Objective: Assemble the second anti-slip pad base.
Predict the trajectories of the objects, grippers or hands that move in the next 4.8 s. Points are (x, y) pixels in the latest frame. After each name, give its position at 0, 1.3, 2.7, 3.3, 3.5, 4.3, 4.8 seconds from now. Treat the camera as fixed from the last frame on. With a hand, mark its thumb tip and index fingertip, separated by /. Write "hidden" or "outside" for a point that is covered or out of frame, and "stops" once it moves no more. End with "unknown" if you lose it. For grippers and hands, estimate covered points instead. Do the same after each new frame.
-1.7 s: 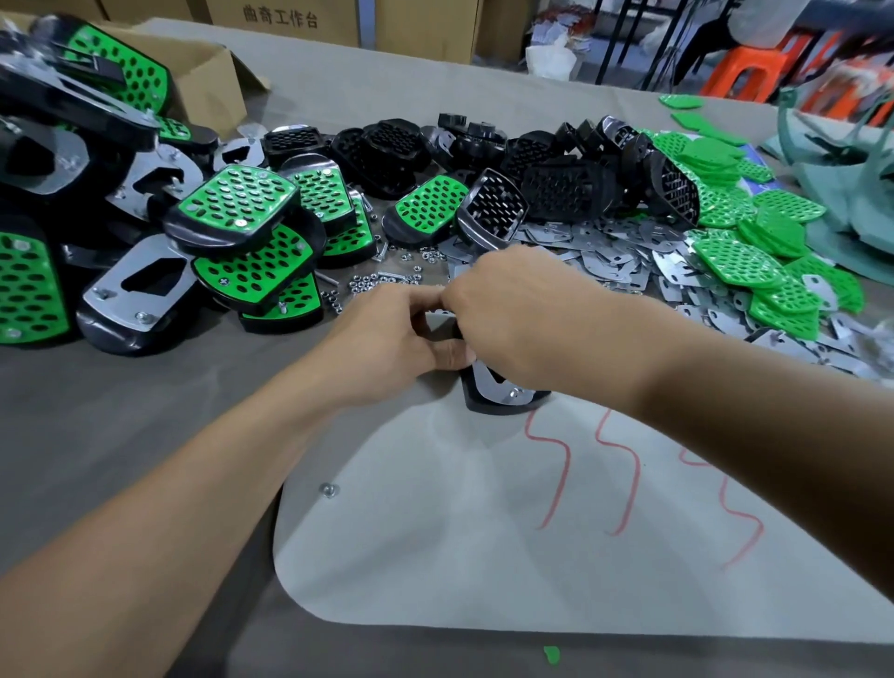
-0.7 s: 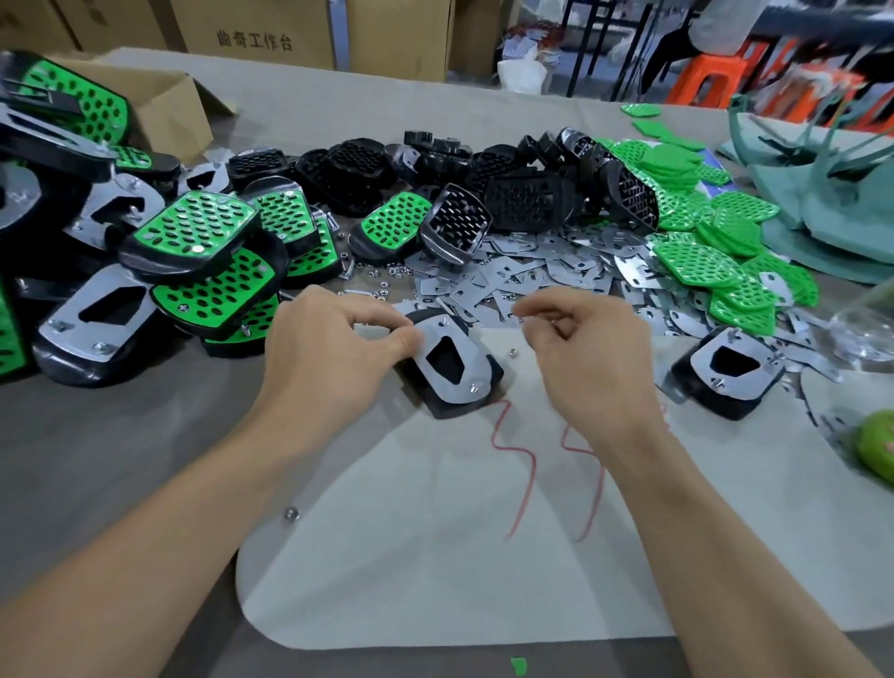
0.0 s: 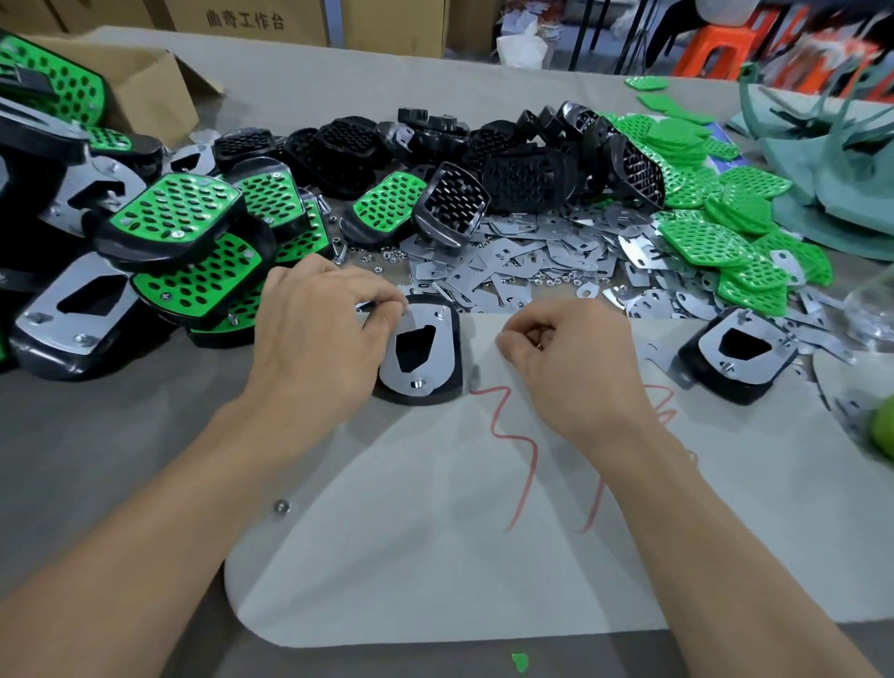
left hand: (392, 299)/(401, 307) (424, 394)/(434, 292) (424, 397)/(433, 294) (422, 396)/(431, 294) (422, 397)/(433, 295) (430, 395)/(435, 292) (422, 394)/(430, 296)
right hand: (506, 336)/(501, 345) (439, 381)/(431, 383) (428, 371)/(438, 387) (433, 371)/(437, 396) (430, 374)/(440, 394) (415, 373)/(457, 407) (441, 426)/(422, 398)

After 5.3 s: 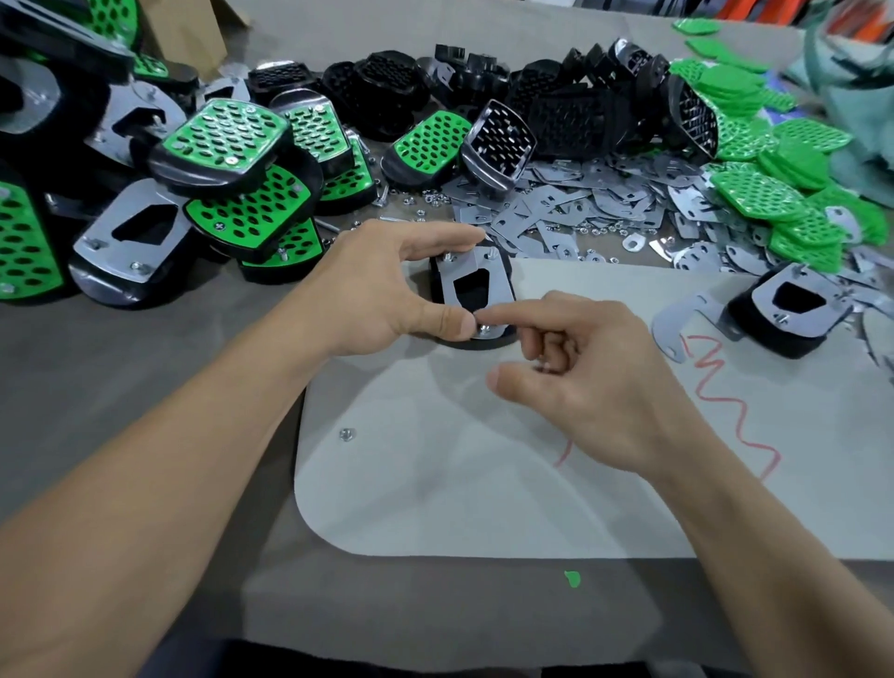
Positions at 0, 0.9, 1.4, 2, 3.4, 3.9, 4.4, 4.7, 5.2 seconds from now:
black pad assembly with metal plate and green insert: (474, 291) (493, 273) (492, 231) (492, 243) (526, 277) (513, 264) (519, 272) (512, 270) (503, 266)
left hand: (477, 335)/(487, 235) (498, 269)/(501, 219) (501, 254)/(508, 191) (507, 254)/(483, 230) (534, 247)/(506, 263) (485, 246)/(490, 255) (487, 246)/(498, 264) (502, 245)/(500, 264) (515, 262)/(506, 284)
right hand: (487, 370)/(471, 330) (514, 311)/(492, 277) (530, 223)/(509, 209) (499, 267)/(511, 207) (562, 259)/(549, 246) (545, 293)/(530, 249) (561, 289)/(555, 303) (538, 302)/(513, 257) (554, 268)/(537, 294)

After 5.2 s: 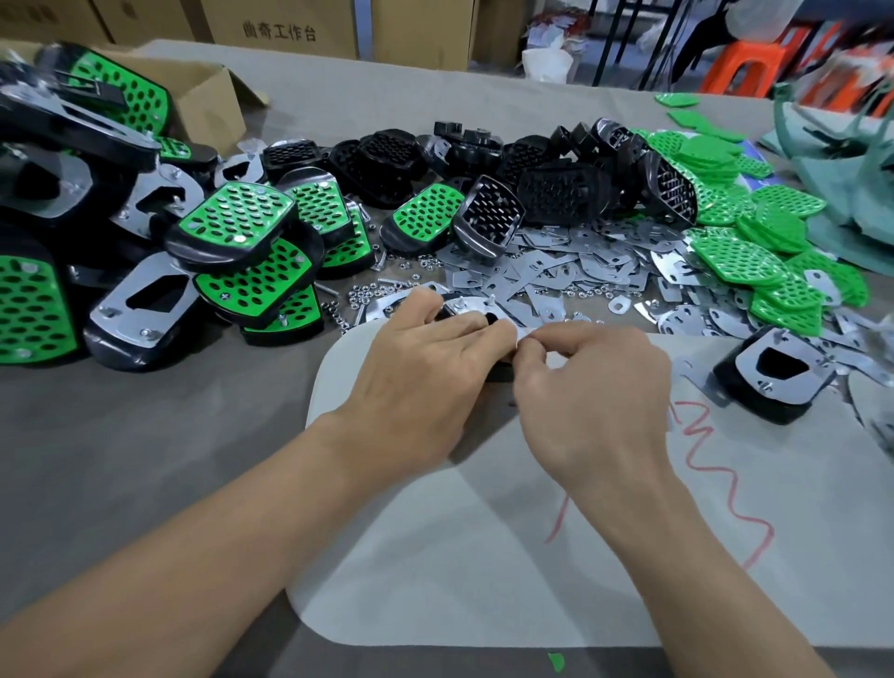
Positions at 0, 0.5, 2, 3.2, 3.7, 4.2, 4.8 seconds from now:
black pad assembly with metal plate and green insert: (486, 335) (491, 339) (492, 347) (481, 294) (471, 305) (459, 285) (456, 289)
left hand: (496, 335)/(490, 351) (485, 328)/(482, 346) (469, 381)/(489, 359) (462, 294)/(458, 260) (464, 309)/(452, 294) (467, 299)/(437, 301) (456, 296)/(435, 292)
right hand: (535, 337)/(521, 360) (528, 343)/(519, 333) (498, 296)/(480, 308) (489, 292)/(477, 255) (480, 306)/(468, 264) (470, 300)/(459, 273) (490, 296)/(455, 275)

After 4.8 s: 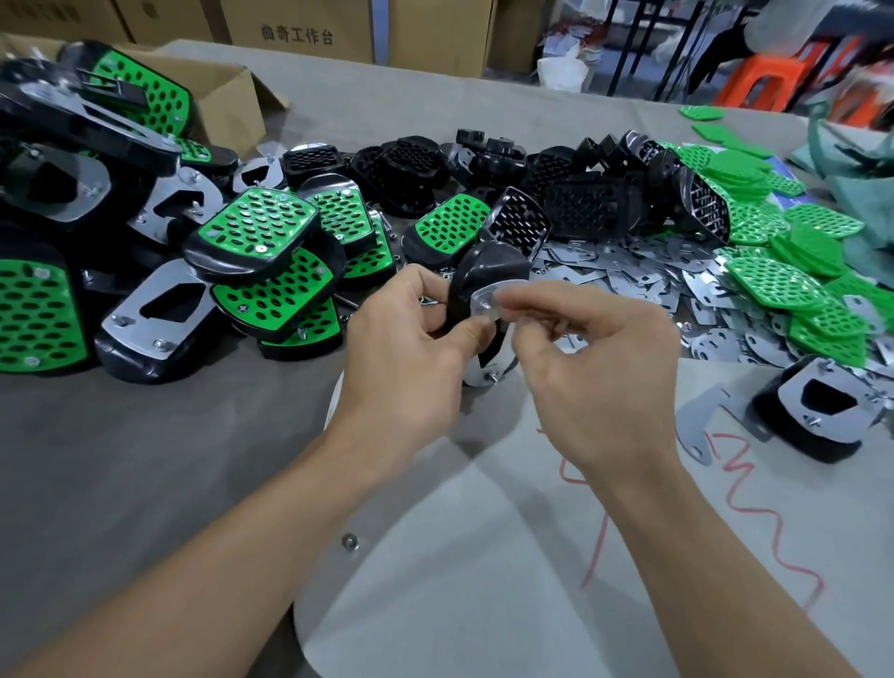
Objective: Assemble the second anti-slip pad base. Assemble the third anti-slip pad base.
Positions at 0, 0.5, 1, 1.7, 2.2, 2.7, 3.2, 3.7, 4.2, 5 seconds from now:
black pad assembly with metal plate and green insert: (487, 308) (481, 304) (478, 304) (501, 297) (495, 292) (500, 293) (427, 220) (258, 194) stops
black perforated pad base: hidden hidden hidden hidden hidden hidden hidden hidden (526, 203) (627, 330)
left hand: (486, 315)/(465, 310) (489, 315)/(460, 317) (479, 317)/(450, 318) (507, 330)/(486, 319) (505, 325)/(485, 309) (479, 292)/(449, 215) (391, 253)/(383, 180) (178, 228)/(216, 184) (488, 204)/(482, 175) (596, 315)/(606, 277)
right hand: (526, 319)/(491, 295) (513, 336)/(472, 288) (503, 326)/(470, 317) (525, 305)/(517, 321) (516, 303)/(504, 327) (537, 288)/(495, 297) (446, 237)/(429, 195) (356, 177)/(299, 131) (536, 239)/(509, 172) (701, 291)/(688, 270)

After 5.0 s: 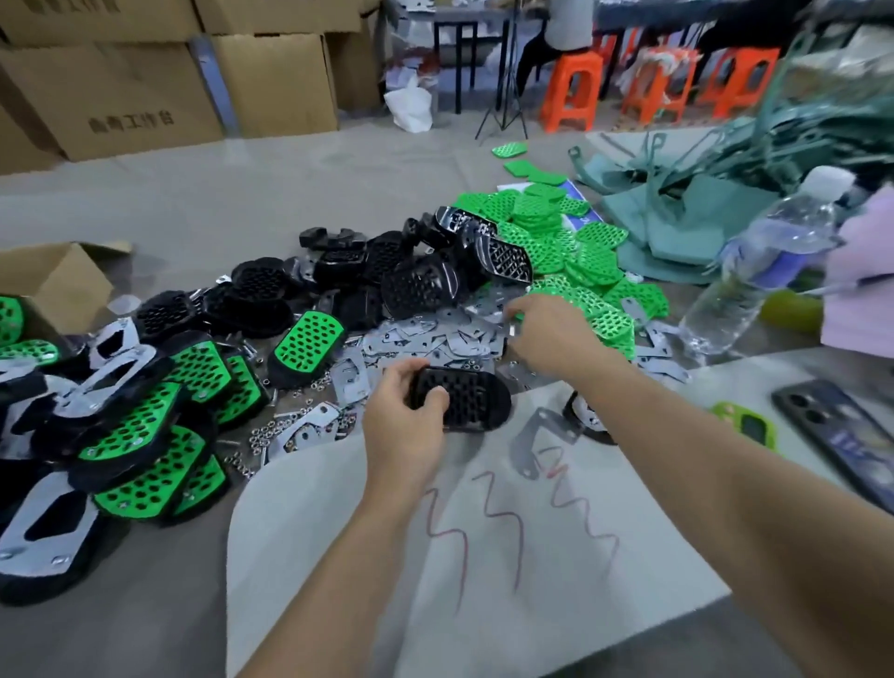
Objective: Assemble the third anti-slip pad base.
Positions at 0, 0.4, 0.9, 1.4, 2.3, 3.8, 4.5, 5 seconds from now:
black perforated pad base: (461, 398) (476, 408) (464, 436) (460, 431) (420, 443) (403, 464) (417, 445) (437, 446)
green perforated insert plate: hidden (509, 317) (469, 397) (488, 412) (474, 423) (406, 437) (412, 452) (430, 461)
left hand: (437, 392)/(433, 364) (449, 401)/(461, 386) (451, 398)/(471, 361) (454, 415)/(469, 374) (416, 487)/(383, 368) (370, 437)/(381, 425) (397, 445)/(404, 423) (413, 453)/(414, 448)
right hand: (518, 338)/(508, 320) (520, 344)/(496, 312) (483, 424)/(473, 384) (489, 416)/(502, 370) (480, 421)/(487, 405) (405, 416)/(414, 398) (413, 444)/(426, 398) (430, 435)/(425, 407)

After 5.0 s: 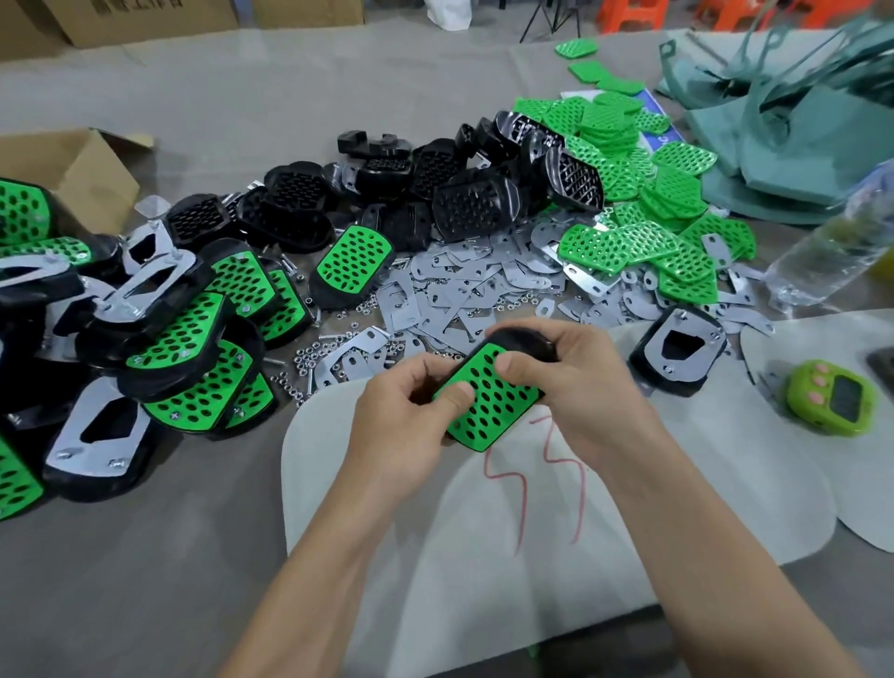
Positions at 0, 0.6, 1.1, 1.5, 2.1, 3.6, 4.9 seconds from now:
black perforated pad base: (496, 380) (474, 363) (469, 379) (451, 368) (444, 354) (426, 386) (383, 380)
green perforated insert plate: (487, 396) (472, 379) (472, 398) (458, 382) (454, 362) (427, 369) (382, 367)
left hand: (469, 386)/(472, 380) (451, 343)/(464, 328) (454, 341)/(461, 366) (427, 341)/(445, 342) (429, 337)/(369, 258) (404, 317)/(413, 303) (383, 395)/(377, 349)
right hand: (489, 369)/(486, 338) (489, 365)/(472, 330) (479, 349)/(464, 335) (459, 383)/(442, 320) (458, 354)/(459, 363) (442, 381)/(425, 339) (414, 403)/(387, 322)

